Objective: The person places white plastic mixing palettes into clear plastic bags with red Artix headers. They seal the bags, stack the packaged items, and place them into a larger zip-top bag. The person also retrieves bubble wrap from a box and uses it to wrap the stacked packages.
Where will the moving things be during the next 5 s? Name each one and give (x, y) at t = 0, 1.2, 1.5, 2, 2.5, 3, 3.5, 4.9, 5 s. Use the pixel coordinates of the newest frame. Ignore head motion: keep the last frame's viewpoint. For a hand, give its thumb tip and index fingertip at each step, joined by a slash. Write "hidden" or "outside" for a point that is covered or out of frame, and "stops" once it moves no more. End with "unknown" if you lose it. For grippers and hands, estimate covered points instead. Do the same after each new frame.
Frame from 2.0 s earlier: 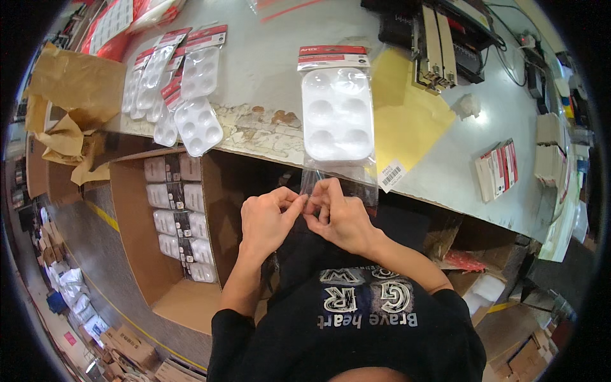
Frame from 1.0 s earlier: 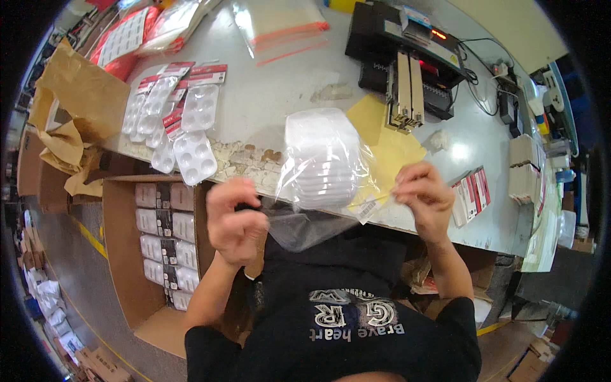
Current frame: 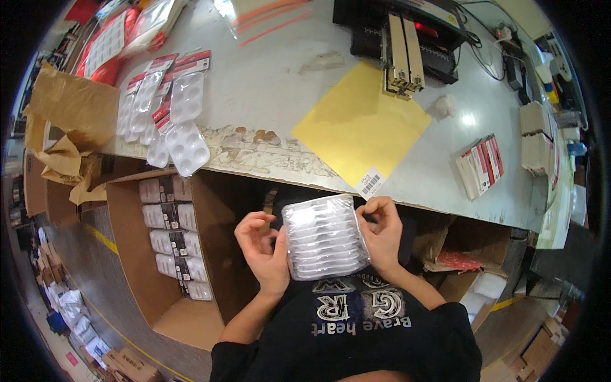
clear bag of packaged palettes: (323, 237) (258, 110) (258, 110) (258, 110) (258, 110) (258, 110) (258, 110) (256, 115) (199, 142)
yellow backing sheet: (361, 129) (361, 129) (374, 126) (379, 132) (450, 214) (491, 246) (467, 245) hidden hidden
white barcode sticker: (370, 183) (370, 183) (373, 186) (370, 188) (535, 291) (514, 311) (485, 203) hidden hidden
left hand: (278, 230)/(268, 223) (351, 205)/(354, 203) (363, 180)/(361, 180) (353, 179)/(356, 183) (401, 235)/(404, 225) (472, 256)/(467, 256) (413, 214)/(416, 197) (260, 133)/(232, 126) (244, 180)/(184, 157)
right hand: (357, 213)/(361, 216) (383, 197)/(384, 178) (376, 181)/(379, 168) (372, 187)/(375, 178) (526, 307)/(527, 305) (506, 327)/(507, 328) (488, 212)/(495, 212) (296, 128)/(289, 106) (269, 188)/(249, 154)

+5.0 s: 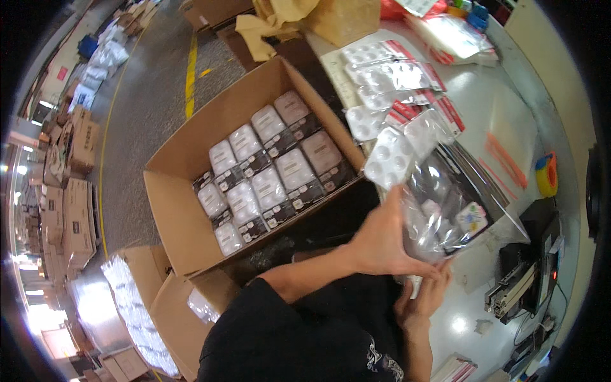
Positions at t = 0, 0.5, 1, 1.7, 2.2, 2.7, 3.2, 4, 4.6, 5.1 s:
clear bag of packaged palettes: (441, 212) (193, 199) (203, 181) (241, 149) hidden hidden hidden hidden hidden hidden
left hand: (429, 270)/(413, 191) (198, 203)/(204, 196) (192, 184)/(188, 175) (292, 104)/(291, 82) (433, 197)/(456, 183) (432, 354)/(460, 345) outside (315, 381)/outside stops
right hand: (408, 272)/(435, 249) (416, 262)/(417, 242) (408, 277)/(408, 267) (419, 269)/(423, 261) outside (269, 319)/(263, 321) (310, 342)/(304, 355) (311, 342)/(305, 349) (313, 350)/(306, 356) (317, 344)/(311, 353)

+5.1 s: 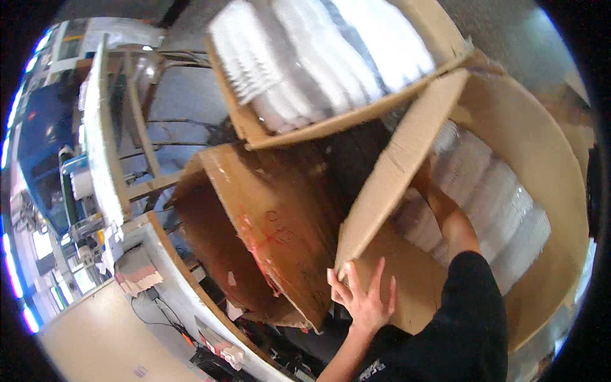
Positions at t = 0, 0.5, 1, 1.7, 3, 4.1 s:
stack of bagged white palettes: hidden hidden (519, 216) outside outside outside
second stack of bagged white palettes: hidden hidden hidden hidden outside (198, 341)
left hand: (390, 279)/(383, 260) (386, 273)/(381, 256) (412, 297)/(377, 255) outside outside outside
right hand: (394, 177)/(396, 150) (409, 193)/(411, 164) (508, 281)/(524, 221) outside outside (217, 329)/(199, 308)

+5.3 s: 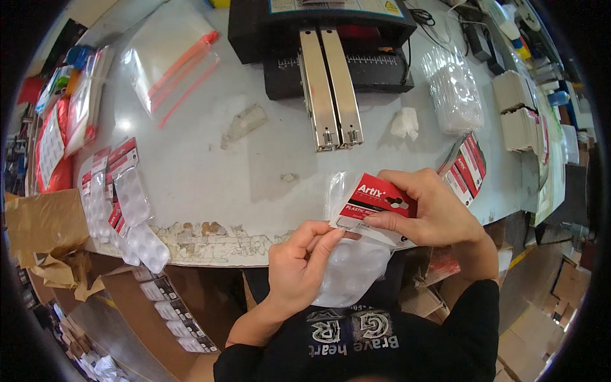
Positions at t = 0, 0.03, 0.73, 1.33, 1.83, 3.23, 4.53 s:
white palette in clear bag: (346, 274) (345, 274) (340, 257) (339, 214) (287, 223) (245, 223) (245, 223)
red Artix header card: (372, 208) (371, 208) (345, 189) (318, 143) (272, 156) (196, 170) (196, 170)
white palette in clear bag: hidden hidden hidden hidden (366, 237) (354, 273) (344, 271)
red Artix header card: hidden hidden hidden hidden hidden (475, 149) (362, 206)
left hand: (335, 232)/(335, 228) (334, 232)/(334, 229) (297, 214)/(307, 214) (291, 166)/(296, 185) (242, 175)/(248, 184) (332, 240)/(322, 234) (313, 231)/(317, 225)
right hand: (370, 224)/(374, 199) (368, 224)/(372, 199) (384, 214)/(376, 219) (363, 159)/(363, 170) (396, 178)/(391, 169) (468, 157)/(472, 141) (389, 218)/(395, 201)

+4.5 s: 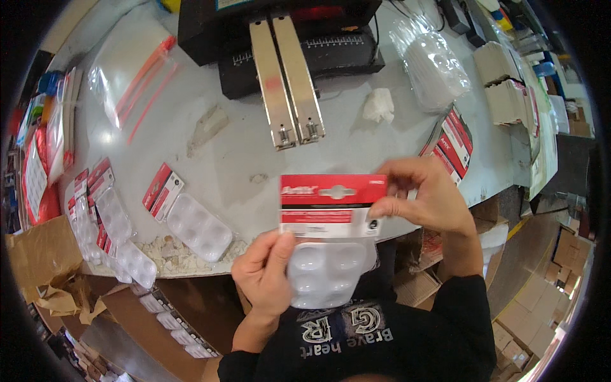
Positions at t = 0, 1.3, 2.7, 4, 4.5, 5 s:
white palette in clear bag: (323, 273) (202, 238) (192, 253) stops
red Artix header card: (332, 205) (185, 188) (161, 193) stops
white palette in clear bag: hidden (333, 236) (330, 261) (336, 274) (315, 259) (304, 205)
red Artix header card: hidden (460, 133) (453, 133) (352, 216) (307, 191) (279, 136)
left hand: (284, 235)/(289, 229) (177, 207)/(161, 200) (300, 226)/(309, 216) (311, 240)/(314, 235) (267, 224)/(279, 220) (252, 158)/(262, 175)
right hand: (365, 214)/(371, 194) (454, 130)/(464, 119) (450, 142)/(452, 117) (353, 228)/(358, 197) (362, 210)/(358, 212) (332, 145)/(330, 152)

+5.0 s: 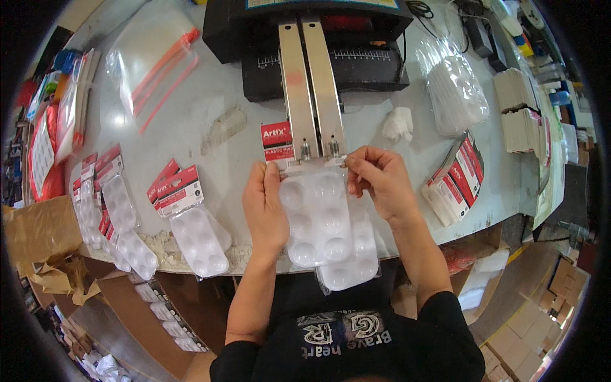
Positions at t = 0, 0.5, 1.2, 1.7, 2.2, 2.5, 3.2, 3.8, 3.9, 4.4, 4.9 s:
white palette in clear bag: (316, 217) (228, 235) (222, 234) stops
red Artix header card: (298, 145) (191, 191) (180, 199) stops
white palette in clear bag: hidden (340, 246) (337, 261) (338, 286) (320, 286) (317, 278) (311, 219) (213, 222) (225, 191) stops
red Artix header card: hidden (468, 161) (475, 150) (362, 226) (328, 218) (319, 207) (299, 146) (179, 174) (184, 156) stops
white palette in clear bag: hidden hidden hidden hidden hidden hidden hidden (343, 237) (343, 237) (340, 250) (338, 278)
red Artix header card: hidden hidden hidden hidden hidden hidden hidden (468, 157) (465, 156) (473, 153) (367, 220)
left hand: (268, 165)/(277, 182) (225, 214)/(208, 207) (303, 232)/(294, 234) (324, 254)/(328, 255) (294, 240)/(300, 239) (278, 231)/(292, 222) (269, 165)/(278, 181) (196, 198)/(179, 189) (283, 213)/(270, 206) (291, 220)/(286, 223) (319, 243)/(325, 238)
right hand: (349, 160)/(347, 167) (464, 163)/(475, 144) (469, 160)/(475, 139) (356, 246)/(367, 215) (361, 229)/(374, 206) (362, 227)/(361, 234) (349, 162)/(345, 172) (474, 153)/(481, 143) (464, 160)/(474, 145) (466, 162)/(475, 142) (359, 241)/(367, 212)

